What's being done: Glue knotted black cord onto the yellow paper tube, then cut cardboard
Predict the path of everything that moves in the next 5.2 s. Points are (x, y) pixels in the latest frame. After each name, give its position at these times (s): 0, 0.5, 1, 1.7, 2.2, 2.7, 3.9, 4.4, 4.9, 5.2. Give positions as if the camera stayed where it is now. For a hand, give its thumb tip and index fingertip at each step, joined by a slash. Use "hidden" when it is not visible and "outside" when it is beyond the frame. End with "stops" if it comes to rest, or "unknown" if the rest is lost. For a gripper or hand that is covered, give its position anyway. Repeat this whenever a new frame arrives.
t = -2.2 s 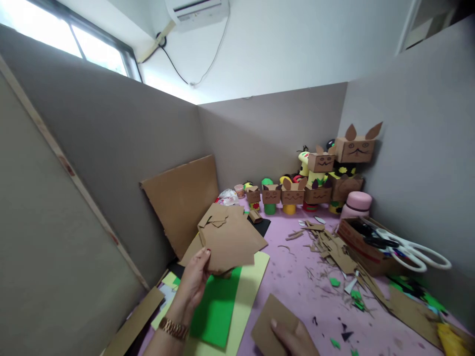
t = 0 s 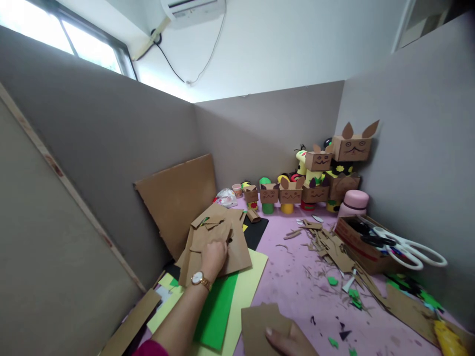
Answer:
plain rectangular cardboard piece: hidden (272, 331) (276, 332) (277, 331) (273, 327) (273, 329) (273, 337) (274, 334) (287, 324) (284, 328)
cardboard piece with printed back: (204, 240) (208, 251) (222, 245) (235, 263) (235, 263) (235, 263) (235, 263) (235, 263) hidden hidden
folded taped cardboard with round hole: (230, 252) (230, 252) (230, 252) (230, 252) (200, 257) (190, 250) (156, 233) (169, 272) (229, 288) (257, 285)
cardboard panel with handle slots: hidden hidden hidden hidden hidden hidden (138, 317) (138, 317) (138, 317) (168, 287)
left hand: (227, 246)/(222, 245) (198, 253)/(200, 244) (199, 263)/(202, 253) (211, 268)/(213, 255) (179, 264)/(183, 269) (158, 255)/(159, 258) (116, 249)/(116, 234) (130, 265)/(133, 256) (186, 277)/(192, 275) (157, 288)/(149, 283)

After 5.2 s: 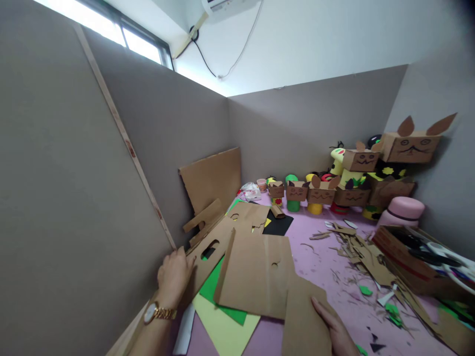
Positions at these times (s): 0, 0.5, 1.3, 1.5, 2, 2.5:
plain rectangular cardboard piece: (306, 316) (304, 318) (307, 324) stops
folded taped cardboard with round hole: (255, 272) (255, 272) (255, 272) (255, 272) (255, 272) (308, 274)
cardboard panel with handle slots: (204, 257) (203, 231) (249, 270) (251, 271) (251, 272) (264, 280)
left hand: (193, 257)/(186, 252) (186, 243)/(182, 245) (236, 271)/(236, 260) (235, 283)/(232, 262) (229, 285)/(225, 277) (228, 291)/(229, 284)

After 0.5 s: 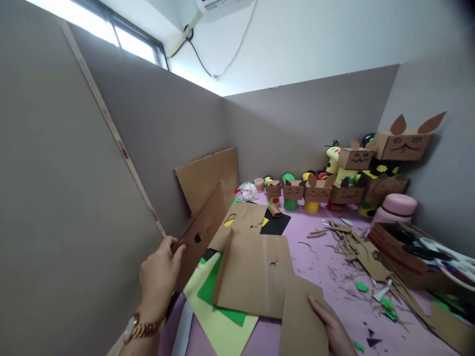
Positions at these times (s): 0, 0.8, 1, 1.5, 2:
plain rectangular cardboard piece: (303, 316) (305, 323) stops
folded taped cardboard with round hole: (252, 273) (252, 273) (252, 273) (252, 273) (306, 273)
cardboard panel with handle slots: (200, 232) (247, 270) (249, 271) (250, 272) (262, 280)
left hand: (184, 245)/(180, 247) (235, 271)/(235, 261) (234, 284)/(231, 263) (227, 286)/(223, 278) (227, 292)/(228, 285)

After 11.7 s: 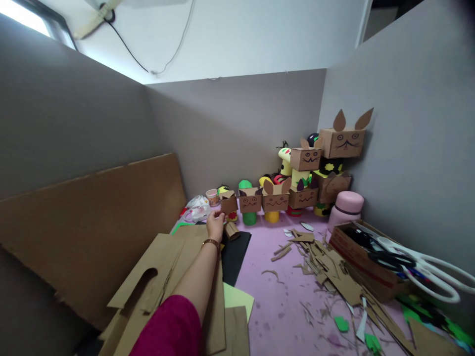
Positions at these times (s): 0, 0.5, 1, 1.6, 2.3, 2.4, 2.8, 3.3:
small jagged cardboard piece: (227, 207) (228, 206) (253, 276) outside outside outside outside (243, 344)
white-handled scissors: (423, 270) (423, 270) (423, 270) (423, 270) (406, 251) (404, 250) (465, 266) outside
left hand: (223, 209)/(222, 207) (223, 211)/(223, 209) (240, 270)/(237, 276) outside outside outside outside outside/(241, 320)

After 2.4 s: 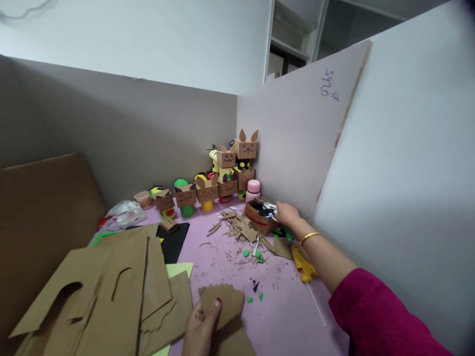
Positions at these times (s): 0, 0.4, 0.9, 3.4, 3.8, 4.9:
small jagged cardboard piece: (223, 303) (218, 305) (180, 269) (184, 264) (190, 264) (175, 262)
white-handled scissors: (272, 210) (285, 209) (231, 266) (215, 276) (219, 271) hidden
left hand: (221, 298)/(217, 288) (216, 299)/(215, 291) (185, 268)/(179, 263) (196, 259)/(188, 255) (201, 258)/(192, 252) (183, 257)/(172, 248)
right hand: (274, 211)/(275, 207) (283, 216)/(290, 204) (222, 297)/(222, 264) (216, 310)/(206, 287) (219, 301)/(209, 282) unknown

